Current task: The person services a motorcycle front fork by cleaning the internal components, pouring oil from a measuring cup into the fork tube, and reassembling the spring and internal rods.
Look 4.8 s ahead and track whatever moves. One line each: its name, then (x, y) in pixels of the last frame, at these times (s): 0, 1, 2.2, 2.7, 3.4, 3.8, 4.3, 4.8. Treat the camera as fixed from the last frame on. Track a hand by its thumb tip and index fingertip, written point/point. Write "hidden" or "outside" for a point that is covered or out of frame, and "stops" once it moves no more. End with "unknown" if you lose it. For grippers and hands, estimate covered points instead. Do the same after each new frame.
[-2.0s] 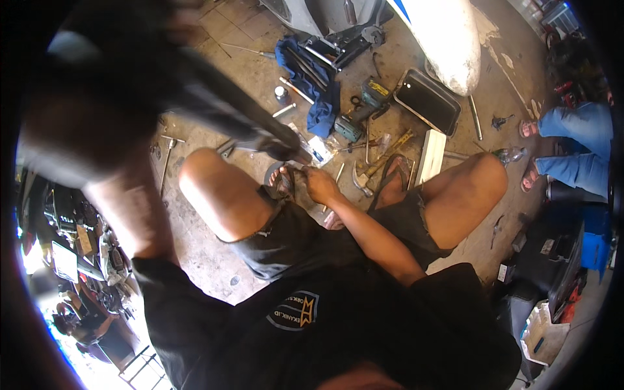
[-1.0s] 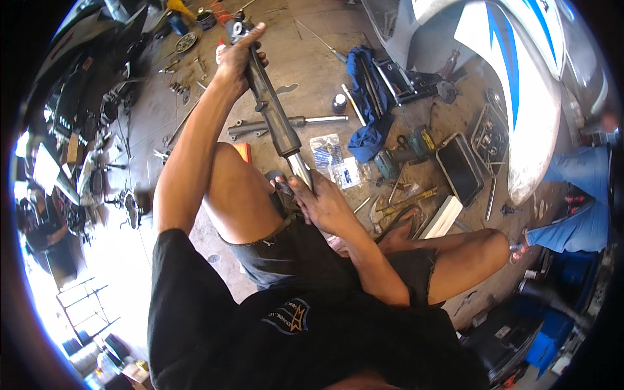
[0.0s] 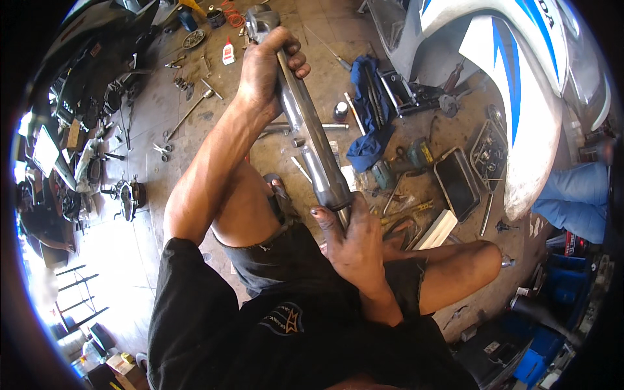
grey fork leg with chrome tube: (320, 156) (321, 148) (314, 173) (329, 172) (300, 157) (308, 177) (305, 162) (312, 179)
left hand: (294, 33)/(288, 38) (291, 41)/(285, 44) (299, 36)/(291, 40) (294, 57)/(292, 63) (258, 32)/(254, 37) (288, 64)/(285, 66) (259, 49)/(251, 53) (288, 51)/(280, 54)
right hand: (316, 208)/(342, 204) (330, 199)/(353, 174) (320, 256)/(291, 235) (348, 242)/(380, 195) (338, 241)/(354, 212) (310, 226)/(329, 188) (347, 249)/(361, 223) (314, 247)/(316, 237)

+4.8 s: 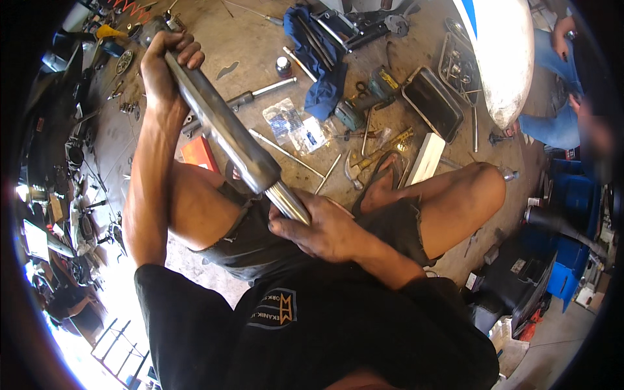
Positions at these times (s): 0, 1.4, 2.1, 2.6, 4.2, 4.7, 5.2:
grey fork leg with chrome tube: (244, 151) (219, 163) (302, 107) (299, 134) stops
grey fork leg with chrome tube: (239, 100) (239, 100) (239, 100) (239, 100) (262, 102) (257, 81) (384, 143)
left hand: (179, 34)/(173, 41) (136, 50)/(138, 62) (169, 48)/(177, 52) (231, 129)/(238, 128) (233, 116)/(230, 103) (208, 94)/(211, 78) (225, 102)/(244, 87)
right hand: (272, 224)/(275, 210) (209, 189)/(233, 198) (331, 134)/(333, 126) (328, 114)/(330, 119) (309, 128)/(309, 126) (292, 108)/(301, 100) (271, 125)/(277, 117)

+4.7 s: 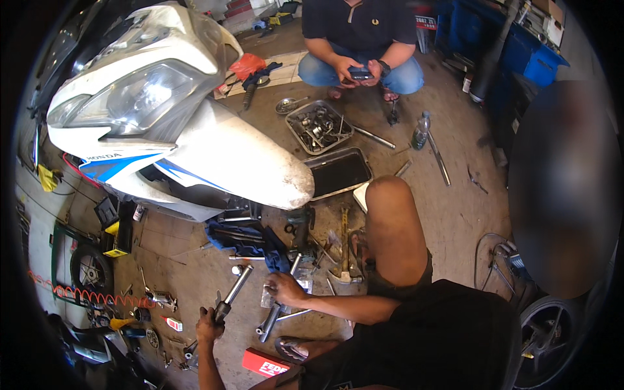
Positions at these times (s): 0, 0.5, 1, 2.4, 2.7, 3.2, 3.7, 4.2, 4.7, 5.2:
grey fork leg with chrome tube: (222, 310) (235, 321) (190, 317) (192, 328) (186, 325) (194, 311) (189, 322) (194, 320) (191, 329) (202, 318)
left hand: (222, 323)/(213, 314) (228, 326)/(226, 311) (167, 272)/(168, 281) (146, 284)/(154, 287) (140, 288)/(144, 285) (150, 278)/(154, 277) (155, 285)/(157, 286) (158, 277)/(160, 278) (147, 299)/(144, 291) (164, 284)/(168, 287)
right hand: (267, 290)/(267, 280) (260, 315)/(260, 308) (235, 313)/(244, 301) (245, 352)/(246, 331) (227, 343)/(231, 336) (219, 322)/(224, 323) (249, 332)/(259, 329) (227, 328)/(238, 328) (235, 332)/(249, 344) (272, 334)/(279, 318)

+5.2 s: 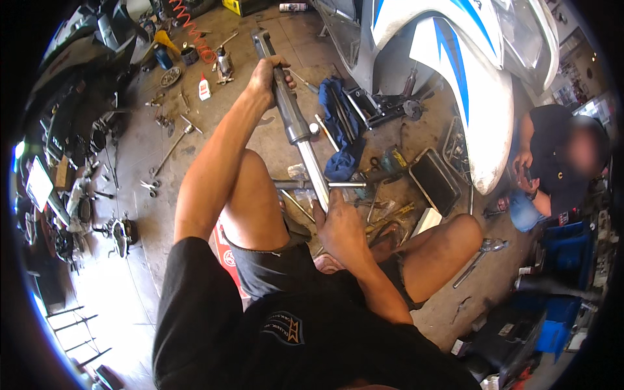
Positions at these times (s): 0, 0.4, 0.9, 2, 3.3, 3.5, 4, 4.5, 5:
grey fork leg with chrome tube: (293, 122) (302, 127) (264, 116) (309, 167) (310, 161) stops
left hand: (290, 61)/(288, 67) (296, 54)/(291, 60) (261, 56)/(258, 63) (279, 151)/(280, 158) (432, 206)/(439, 193) (449, 253)/(477, 215) (434, 221)/(443, 196) (433, 221)/(446, 196) (403, 161)/(402, 157)
right hand: (313, 205)/(331, 203) (301, 174)/(299, 171) (311, 246)/(322, 244) (321, 270)/(324, 263) (414, 232)/(447, 201) (413, 254)/(442, 216) (463, 272)/(485, 229) (472, 261)/(485, 214) (420, 222)/(423, 213)

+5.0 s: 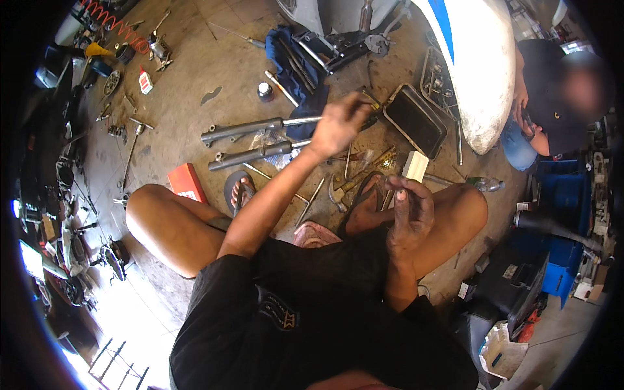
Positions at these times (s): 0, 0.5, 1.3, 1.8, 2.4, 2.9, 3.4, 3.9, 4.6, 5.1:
grey fork leg with chrome tube: (270, 151) (268, 151) (251, 168) (264, 149) (274, 150) (282, 154) stops
left hand: (369, 111)/(368, 106) (314, 152)/(310, 139) (277, 174)/(260, 168) (347, 146)/(339, 131) (339, 141)/(337, 132) (303, 119)/(300, 111) (277, 100)/(273, 81) (268, 103)/(268, 88) (203, 299)/(194, 301) (147, 303)/(146, 308)
right hand: (399, 193)/(402, 181) (393, 194)/(399, 182) (367, 201)/(368, 193) (354, 199)/(356, 191) (374, 210)/(377, 201) (367, 212)/(375, 191) (335, 193)/(341, 166) (330, 230)/(328, 217) (301, 262)/(305, 253) (157, 37)/(168, 33)

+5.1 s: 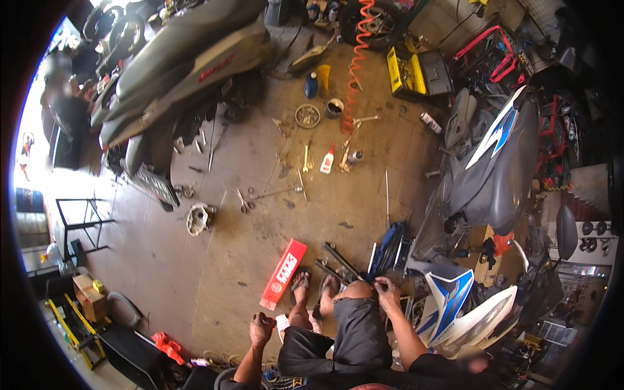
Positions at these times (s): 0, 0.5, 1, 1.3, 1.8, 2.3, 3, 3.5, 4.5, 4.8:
small dark bottle with light top: hidden hidden (315, 114) (316, 85) (313, 74) (309, 62) (292, 142) (261, 221) (261, 342) (268, 349)
yellow plastic funnel: (323, 76) (323, 76) (323, 76) (323, 76) (324, 72) (301, 68) (279, 142) (252, 207) (246, 328) (252, 334)
clear plastic measuring cup: hidden hidden (328, 75) (328, 75) (328, 75) (328, 76) (350, 99) (344, 143) (335, 216) (324, 207)
left hand: (274, 321)/(265, 318) (288, 239)/(282, 240) (307, 115)/(301, 114) (315, 86)/(308, 80) (321, 72)/(319, 68) (298, 71)/(298, 67) (279, 151)/(277, 145) (255, 223)/(251, 219) (254, 340)/(249, 339) (261, 347)/(255, 347)
right hand: (375, 284)/(377, 280) (370, 232)/(371, 232) (368, 171)/(369, 172) (341, 114)/(342, 116) (327, 98)/(332, 97) (326, 96)/(327, 99) (356, 128)/(357, 128) (356, 166)/(358, 167) (354, 218)/(356, 218) (345, 209)/(347, 209)

